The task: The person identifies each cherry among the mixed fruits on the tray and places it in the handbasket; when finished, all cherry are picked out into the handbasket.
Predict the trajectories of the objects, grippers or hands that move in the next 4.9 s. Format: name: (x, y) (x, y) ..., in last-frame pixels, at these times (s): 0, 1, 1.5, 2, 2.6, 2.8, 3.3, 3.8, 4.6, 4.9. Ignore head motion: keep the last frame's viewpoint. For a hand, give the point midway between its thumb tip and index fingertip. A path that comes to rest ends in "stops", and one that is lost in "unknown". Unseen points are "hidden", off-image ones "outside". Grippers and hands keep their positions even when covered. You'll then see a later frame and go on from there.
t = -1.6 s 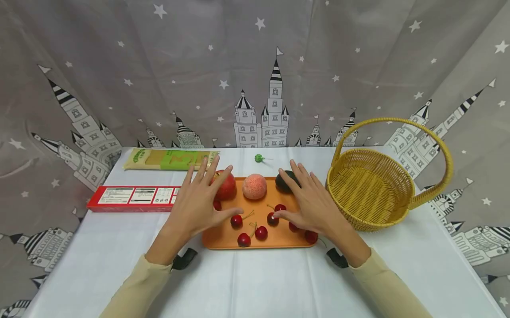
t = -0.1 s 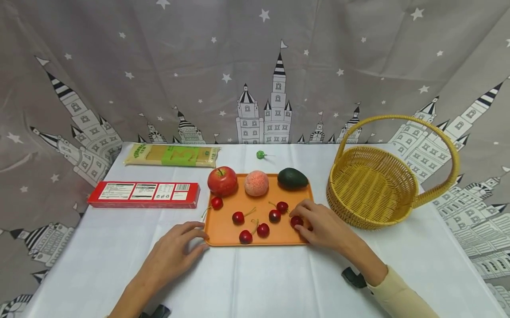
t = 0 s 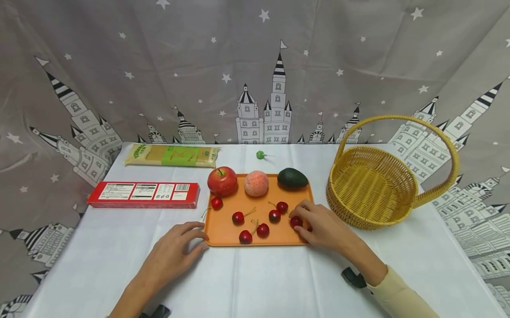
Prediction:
red cherry: (296, 222) (312, 200) (337, 182) (348, 178) (355, 178) (356, 178) stops
right hand: (283, 224) (299, 205) (324, 186) (335, 181) (342, 178) (343, 179) (344, 180) (345, 178) (341, 179) (333, 186)

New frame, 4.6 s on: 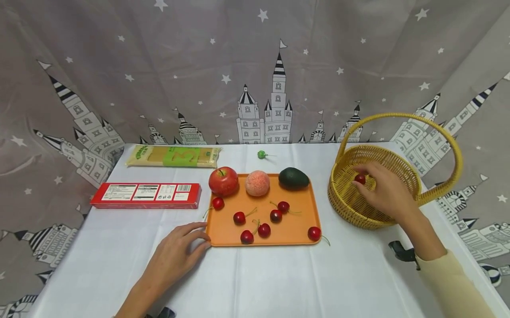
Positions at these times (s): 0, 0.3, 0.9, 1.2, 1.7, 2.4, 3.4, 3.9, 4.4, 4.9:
red cherry: (314, 233) (314, 233) (314, 233) (314, 233) (315, 232) (323, 219) (369, 183) (371, 185) stops
right hand: (343, 178) (335, 185) (313, 207) (303, 223) (299, 235) (308, 222) (354, 185) (355, 185) (354, 187) (343, 183)

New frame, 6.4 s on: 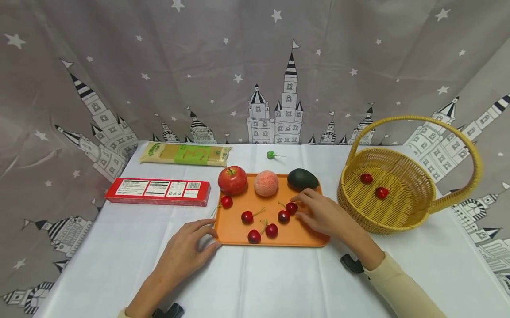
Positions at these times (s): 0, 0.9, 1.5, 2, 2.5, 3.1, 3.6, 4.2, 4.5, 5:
red cherry: (292, 208) (300, 205) (327, 193) (349, 185) (360, 188) (364, 186) (364, 188) (368, 191) stops
right hand: (285, 209) (288, 210) (313, 197) (336, 189) (347, 189) (351, 188) (350, 188) (338, 180) (322, 183) (293, 196)

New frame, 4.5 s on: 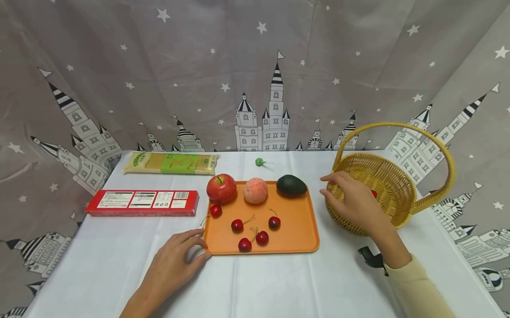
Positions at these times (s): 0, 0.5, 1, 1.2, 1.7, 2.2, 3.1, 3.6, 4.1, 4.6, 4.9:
dark red cherry: (274, 223) (274, 223) (274, 223) (274, 223) (277, 225) (278, 226) (305, 199) (328, 190) (341, 188) (347, 187) (350, 188)
right hand: (310, 188) (283, 202) (268, 219) (266, 223) (268, 228) (268, 228) (294, 203) (317, 194) (330, 192) (336, 190) (338, 190)

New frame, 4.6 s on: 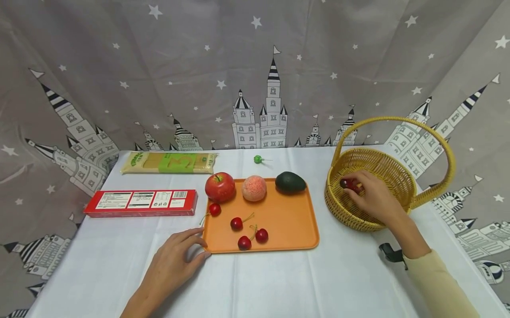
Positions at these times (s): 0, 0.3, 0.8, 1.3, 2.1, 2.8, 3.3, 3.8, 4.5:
right hand: (335, 186) (337, 187) (336, 187) (335, 188) (333, 184) (313, 191) (289, 203) (272, 216) (255, 233)

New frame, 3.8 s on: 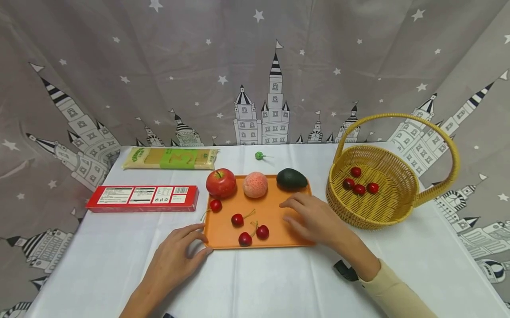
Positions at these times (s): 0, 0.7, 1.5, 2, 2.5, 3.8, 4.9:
red cherry: (262, 232) (262, 232) (262, 233) (267, 227) (286, 208) (341, 185) (365, 181)
right hand: (273, 213) (256, 230) (251, 236) (256, 230) (275, 213) (330, 189) (354, 185)

